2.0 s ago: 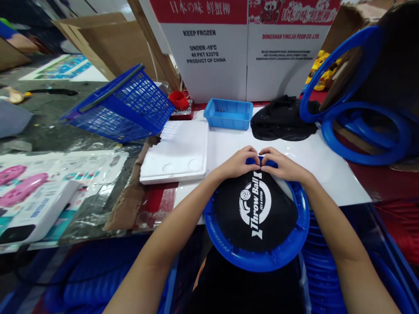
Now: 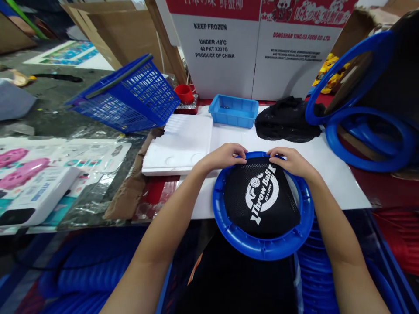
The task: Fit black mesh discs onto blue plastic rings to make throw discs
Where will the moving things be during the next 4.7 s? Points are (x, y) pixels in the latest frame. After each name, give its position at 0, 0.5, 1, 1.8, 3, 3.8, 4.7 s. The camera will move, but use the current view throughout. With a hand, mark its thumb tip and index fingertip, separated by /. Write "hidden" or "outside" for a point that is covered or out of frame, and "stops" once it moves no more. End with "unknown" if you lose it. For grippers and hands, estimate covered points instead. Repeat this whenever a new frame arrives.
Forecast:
blue plastic ring: (263, 205) (262, 204) (261, 204) (261, 204) (259, 203) (263, 194) (261, 196)
left hand: (247, 161)/(245, 162) (245, 157)/(244, 160) (246, 158)/(244, 161) (252, 154)/(251, 156) (255, 154)/(254, 155) (257, 166)/(253, 160) (243, 160)/(240, 159)
right hand: (270, 159)/(269, 160) (269, 156)/(269, 159) (269, 157)/(270, 159) (260, 154)/(261, 158) (262, 155)/(259, 155) (272, 171)/(271, 166) (276, 158)/(279, 158)

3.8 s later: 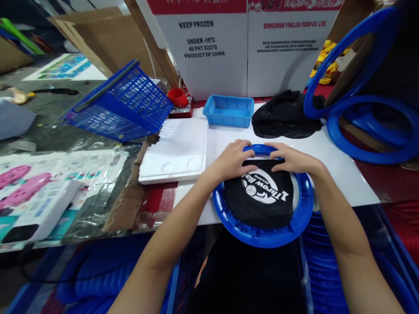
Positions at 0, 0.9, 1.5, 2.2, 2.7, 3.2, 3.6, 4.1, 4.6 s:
blue plastic ring: (263, 195) (261, 198) (259, 198) (259, 201) (260, 200) (260, 206) (261, 205) (260, 210) (261, 209)
black mesh disc with Throw Ball logo: (260, 192) (257, 193) (256, 193) (256, 194) (258, 195) (256, 200) (256, 198) (256, 203) (257, 202)
left hand: (255, 167)/(251, 160) (239, 162)/(237, 161) (235, 158)/(234, 157) (234, 161)/(236, 160) (253, 174)/(254, 162) (245, 159)/(246, 158) (243, 159)/(245, 158) (243, 162)/(246, 162) (242, 164)/(245, 165)
right hand: (271, 171)/(270, 166) (274, 157)/(277, 157) (276, 155)/(277, 156) (275, 155)/(276, 157) (266, 170)/(257, 162) (267, 157)/(266, 160) (266, 156)/(267, 159) (267, 160)/(268, 163) (269, 160)/(268, 163)

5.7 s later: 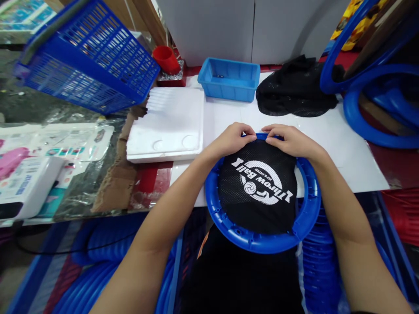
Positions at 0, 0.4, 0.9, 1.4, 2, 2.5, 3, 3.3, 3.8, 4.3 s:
blue plastic ring: (263, 193) (262, 194) (260, 195) (268, 167) (262, 181) (270, 178) stops
black mesh disc with Throw Ball logo: (258, 187) (257, 187) (256, 187) (266, 165) (262, 178) (271, 175) (272, 174) (270, 174) stops
left hand: (256, 137)/(256, 141) (256, 138)/(255, 141) (260, 145)/(262, 140) (252, 140)/(253, 128) (244, 143)/(241, 144) (250, 137)/(248, 137) (254, 149)/(248, 150) (249, 141)/(245, 141) (246, 133)/(245, 135) (244, 132)/(243, 134)
right hand: (267, 141)/(266, 144) (268, 139)/(268, 142) (270, 135)/(269, 136) (274, 152)/(277, 148) (280, 149)/(285, 147) (286, 133)/(289, 135) (286, 130)/(287, 135) (285, 131)/(288, 135) (277, 144)/(272, 139) (279, 131)/(279, 132)

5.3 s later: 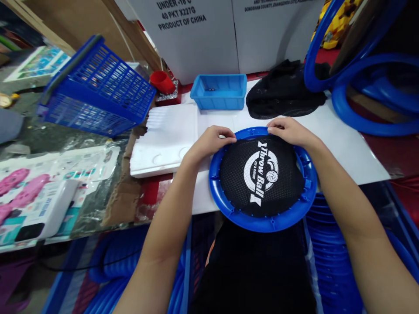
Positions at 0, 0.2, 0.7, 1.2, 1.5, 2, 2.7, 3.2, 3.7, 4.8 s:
blue plastic ring: (263, 180) (262, 181) (263, 186) (262, 189) (261, 188) (260, 188) (261, 189) (261, 190) (261, 192) (257, 189)
black mesh disc with Throw Ball logo: (261, 175) (261, 177) (262, 184) (260, 184) (259, 183) (259, 183) (259, 185) (259, 186) (259, 187) (256, 183)
left hand: (236, 141)/(235, 142) (238, 139)/(236, 142) (248, 155)/(245, 153) (240, 144)/(239, 145) (239, 142)/(238, 146) (238, 142)/(236, 144) (245, 142)/(244, 142) (252, 155)/(254, 150) (246, 144)/(249, 145) (242, 140)/(248, 139)
right hand: (267, 130)/(268, 135) (268, 136)/(271, 137) (266, 146)/(265, 145) (265, 137)/(264, 141) (263, 136)/(264, 141) (265, 137)/(264, 141) (265, 136)/(264, 140) (259, 143)/(256, 146) (259, 149)/(250, 146) (256, 137)/(256, 141)

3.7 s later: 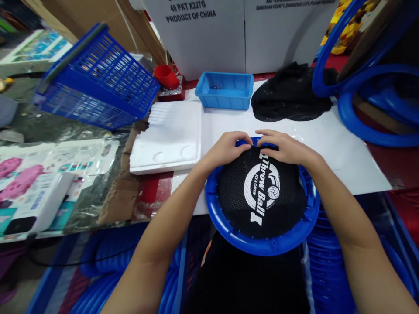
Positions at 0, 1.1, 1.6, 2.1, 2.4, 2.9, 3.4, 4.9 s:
blue plastic ring: (263, 195) (259, 192) (259, 193) (258, 193) (258, 193) (258, 192) (258, 191) (271, 173)
black mesh disc with Throw Ball logo: (261, 190) (257, 186) (258, 186) (257, 187) (257, 187) (257, 187) (256, 186) (271, 169)
left hand: (250, 146)/(253, 147) (246, 142)/(252, 141) (247, 141)/(255, 141) (244, 141)/(251, 142) (249, 146)/(249, 147) (250, 140)/(247, 143) (249, 140)/(248, 141) (234, 147)/(238, 142)
right hand: (263, 152)/(254, 149) (260, 139)/(260, 144) (263, 140)/(262, 145) (262, 140)/(259, 143) (261, 140)/(259, 143) (258, 139)/(254, 141) (255, 140)/(252, 140) (276, 147)/(282, 145)

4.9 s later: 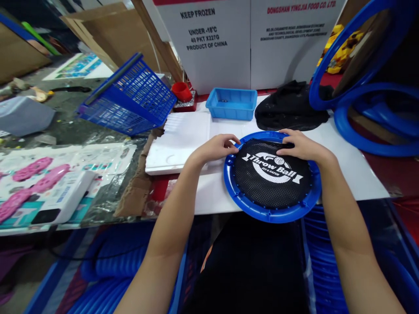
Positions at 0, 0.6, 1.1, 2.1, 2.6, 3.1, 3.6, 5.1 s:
left hand: (238, 152)/(242, 147) (239, 152)/(242, 146) (237, 147)/(242, 145) (238, 146)/(242, 145) (237, 147)/(240, 142) (240, 145)/(242, 145) (238, 146)/(243, 146) (242, 152)/(263, 148)
right hand: (277, 152)/(283, 151) (273, 147)/(273, 141) (252, 138)/(250, 139) (253, 137)/(250, 139) (253, 137)/(251, 139) (253, 137)/(251, 139) (253, 137)/(251, 139) (280, 147)/(283, 145)

